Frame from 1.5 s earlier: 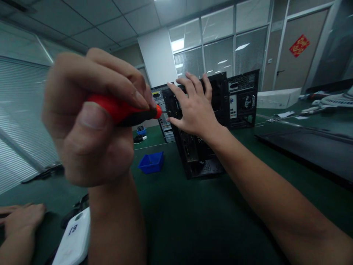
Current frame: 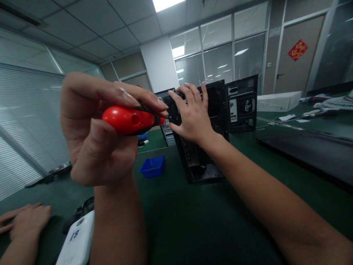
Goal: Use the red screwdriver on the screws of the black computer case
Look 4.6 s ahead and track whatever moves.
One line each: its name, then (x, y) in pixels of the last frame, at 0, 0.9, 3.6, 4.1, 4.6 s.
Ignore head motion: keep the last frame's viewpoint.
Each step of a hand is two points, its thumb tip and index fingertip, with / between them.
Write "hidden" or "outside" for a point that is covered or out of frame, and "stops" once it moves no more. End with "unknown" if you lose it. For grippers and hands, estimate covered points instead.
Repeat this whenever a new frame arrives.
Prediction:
red and black screwdriver: (136, 121) (125, 133) hidden hidden (115, 96)
right hand: (169, 123)/(170, 93) (170, 122)/(170, 92) (170, 116)/(172, 113) (171, 117)/(170, 114) (172, 119)/(172, 111)

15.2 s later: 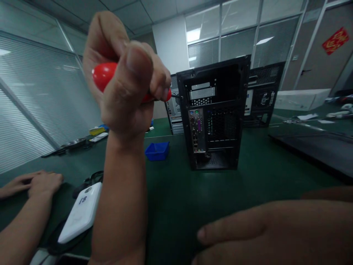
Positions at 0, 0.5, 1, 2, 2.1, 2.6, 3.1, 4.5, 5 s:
red and black screwdriver: (135, 85) (141, 84) (143, 80) (157, 69) (159, 82) hidden hidden hidden (146, 90)

